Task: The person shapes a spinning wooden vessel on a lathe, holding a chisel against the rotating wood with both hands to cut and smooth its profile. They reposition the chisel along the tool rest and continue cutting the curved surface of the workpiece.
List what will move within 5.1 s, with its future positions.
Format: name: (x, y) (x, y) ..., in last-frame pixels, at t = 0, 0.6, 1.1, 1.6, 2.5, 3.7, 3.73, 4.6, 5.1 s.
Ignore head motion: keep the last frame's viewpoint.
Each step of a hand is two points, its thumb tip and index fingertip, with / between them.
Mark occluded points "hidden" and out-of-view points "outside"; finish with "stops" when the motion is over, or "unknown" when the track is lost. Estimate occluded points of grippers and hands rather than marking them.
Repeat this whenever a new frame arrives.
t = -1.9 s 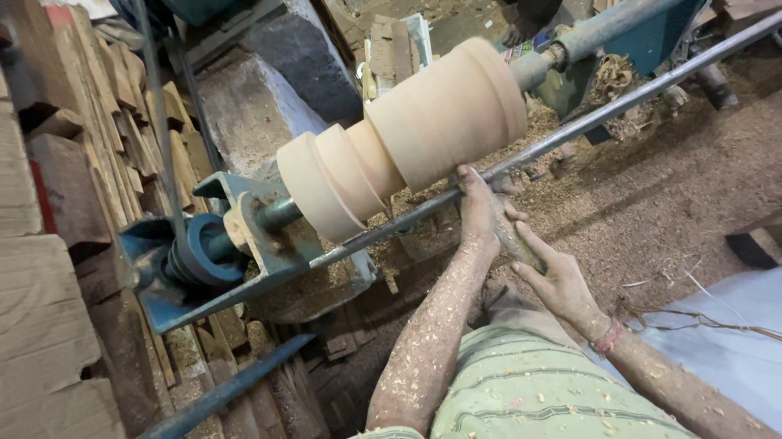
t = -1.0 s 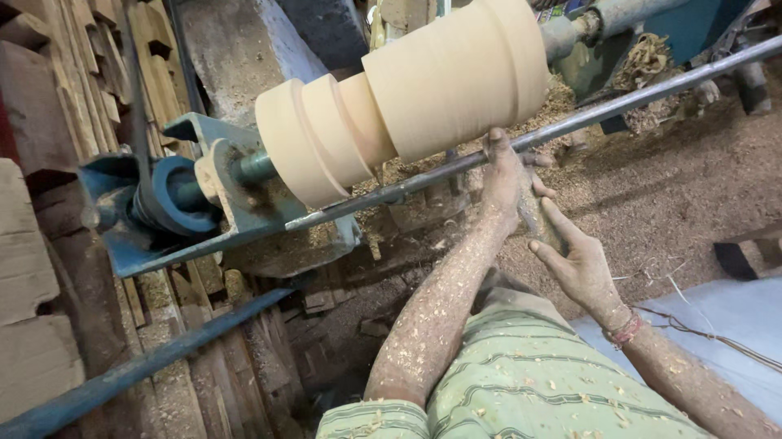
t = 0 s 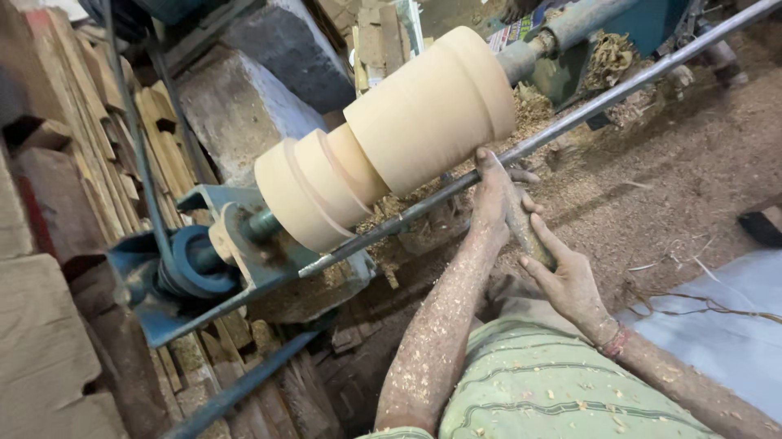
flat metal chisel: (516, 215) (501, 221) (481, 225) (519, 212) (524, 208) (491, 222) (490, 223) (574, 254) (532, 218)
left hand: (477, 151)/(522, 168) (457, 159)/(507, 180) (432, 176)/(481, 177) (482, 148)/(524, 171) (498, 140)/(535, 167) (449, 162)/(491, 177) (447, 163)/(488, 175) (412, 346)/(404, 356) (465, 234)/(475, 234)
right hand: (525, 263)/(536, 218) (513, 266)/(520, 221) (499, 268)/(503, 222) (521, 259)/(535, 215) (520, 254)/(542, 211) (500, 268)/(508, 221) (499, 267)/(507, 220) (601, 299)/(601, 251) (550, 269)/(557, 221)

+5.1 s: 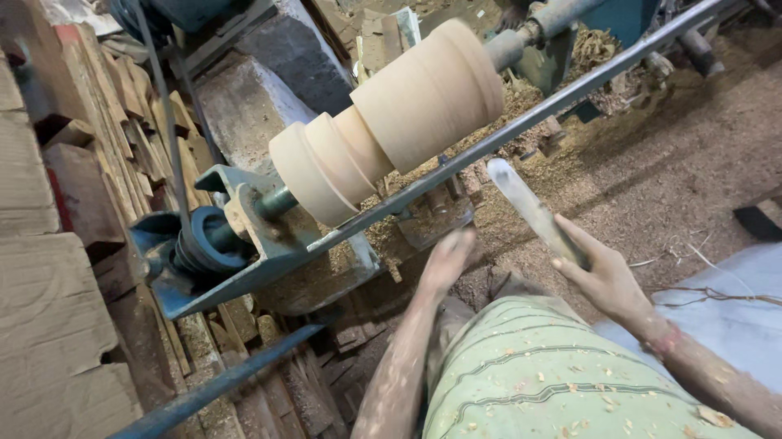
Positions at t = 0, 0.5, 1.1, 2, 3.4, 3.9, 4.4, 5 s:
flat metal chisel: (535, 213) (507, 199) (514, 205) (523, 208) (510, 212) (507, 215) (526, 220) (524, 221)
left hand: (470, 231)/(479, 232) (463, 147)/(516, 161) (486, 142)/(529, 173) (476, 147)/(527, 163) (478, 147)/(518, 176) (453, 166)/(499, 173) (485, 153)/(533, 177) (489, 155)/(535, 180)
right hand: (554, 263)/(560, 216) (516, 242)/(526, 197) (512, 250)/(530, 209) (533, 250)/(543, 202) (511, 260)/(529, 218) (531, 260)/(531, 212) (537, 263)/(547, 219) (533, 268)/(544, 225)

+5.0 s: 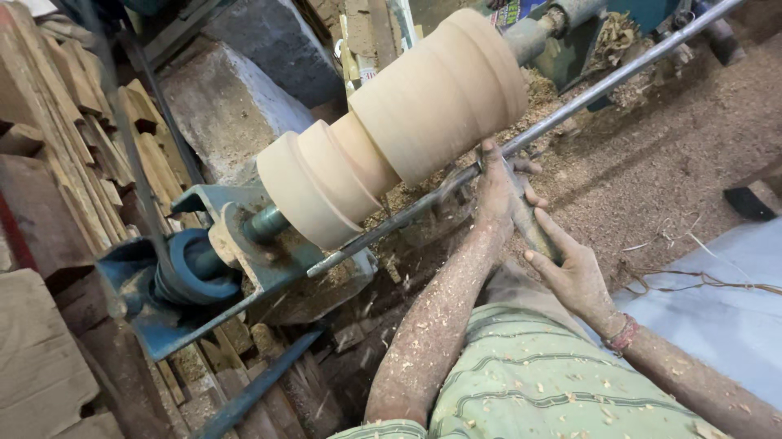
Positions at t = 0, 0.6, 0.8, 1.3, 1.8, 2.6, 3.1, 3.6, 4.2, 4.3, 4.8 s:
flat metal chisel: (520, 211) (522, 211) (525, 206) (504, 211) (481, 218) (506, 206) (519, 200) (497, 209) (485, 214) (482, 216) (474, 200)
left hand: (484, 145)/(531, 169) (489, 140)/(526, 159) (498, 131)/(529, 146) (467, 149)/(500, 161) (434, 167)/(478, 172) (456, 146)/(492, 150) (483, 133)/(519, 144) (457, 146)/(493, 156) (441, 154)/(489, 174) (436, 157)/(483, 171) (419, 160)/(471, 166)
right hand: (530, 258)/(540, 214) (522, 255)/(539, 211) (520, 254)/(540, 211) (514, 260)/(525, 214) (500, 264)/(502, 218) (520, 251)/(525, 204) (523, 246)/(537, 199) (505, 254)/(514, 207) (496, 257)/(504, 213) (494, 260)/(502, 215) (499, 244)/(495, 195)

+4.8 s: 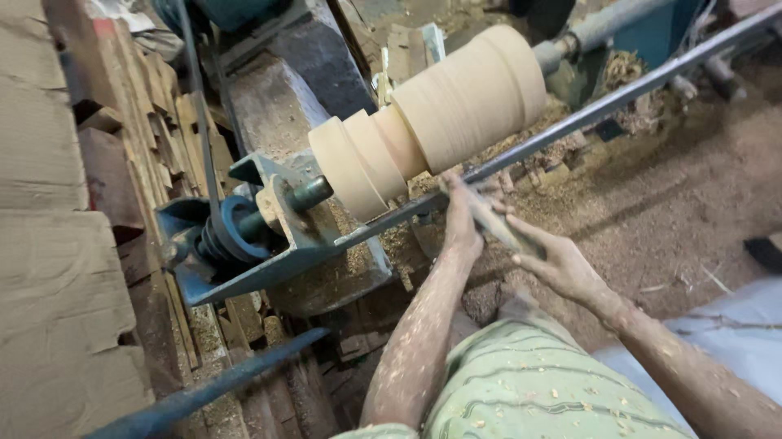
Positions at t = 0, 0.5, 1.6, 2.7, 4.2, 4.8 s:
flat metal chisel: (492, 219) (611, 301) (508, 224) (495, 230) (532, 222) (507, 234)
left hand: (445, 178)/(492, 190) (406, 366)/(404, 379) (472, 185)/(511, 193) (441, 181)/(480, 184) (486, 165)/(525, 182) (453, 185)/(497, 193)
right hand: (514, 263)/(513, 216) (626, 329)/(632, 299) (523, 277)/(529, 231) (511, 269)/(512, 226) (543, 267)/(551, 223) (527, 272)/(524, 228)

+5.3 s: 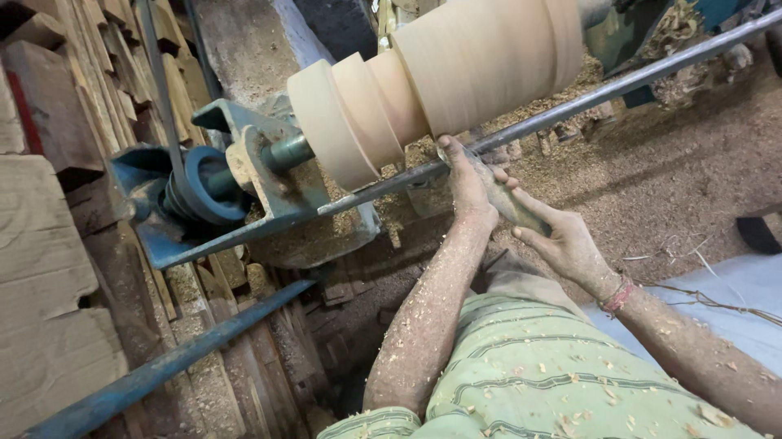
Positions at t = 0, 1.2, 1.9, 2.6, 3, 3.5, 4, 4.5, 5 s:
flat metal chisel: (495, 191) (542, 185) (543, 181) (502, 198) (499, 193) (525, 195) (539, 195) (548, 193) (554, 191)
left hand: (440, 141)/(494, 154) (508, 118)/(541, 142) (517, 102)/(555, 142) (455, 135)/(507, 159) (447, 140)/(505, 155) (483, 130)/(533, 155) (502, 123)/(553, 155) (514, 120)/(565, 158) (527, 115)/(573, 157)
right hand: (517, 235)/(518, 189) (548, 232)/(562, 190) (538, 228)/(559, 186) (514, 239)/(524, 196) (518, 236)/(523, 191) (532, 242)/(545, 200) (547, 239)/(561, 197) (552, 239)/(566, 197) (552, 238)/(570, 196)

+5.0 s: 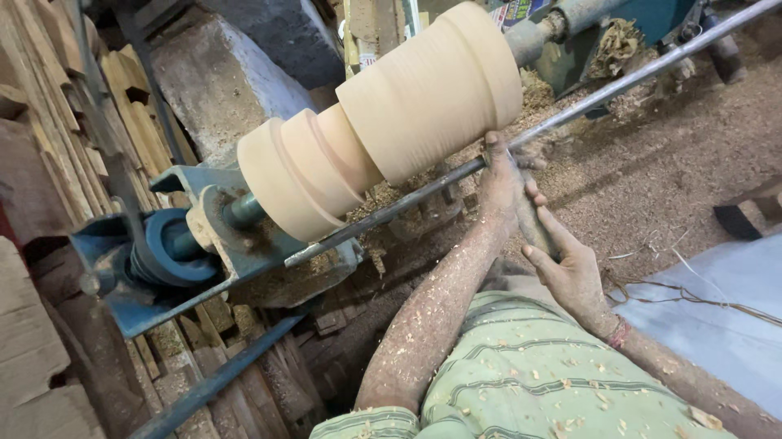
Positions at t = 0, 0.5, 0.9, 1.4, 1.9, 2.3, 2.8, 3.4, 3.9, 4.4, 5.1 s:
flat metal chisel: (524, 205) (515, 201) (502, 212) (486, 217) (482, 220) (480, 219) (466, 215) (473, 220) (474, 221) (467, 212) (490, 201)
left hand: (488, 136)/(538, 171) (478, 130)/(524, 168) (459, 148)/(510, 175) (441, 162)/(472, 158) (432, 164)/(487, 183) (429, 166)/(479, 176) (406, 172)/(468, 177) (423, 168)/(469, 179) (419, 173)/(467, 179) (406, 172)/(453, 170) (435, 156)/(478, 153)
right hand: (528, 251)/(541, 208) (516, 248)/(531, 204) (509, 257)/(521, 216) (497, 264)/(508, 220) (495, 264)/(503, 220) (498, 263)/(503, 217) (485, 256)/(488, 212) (489, 264)/(493, 219) (492, 263)/(493, 218) (491, 252)/(489, 206) (513, 241)/(512, 195)

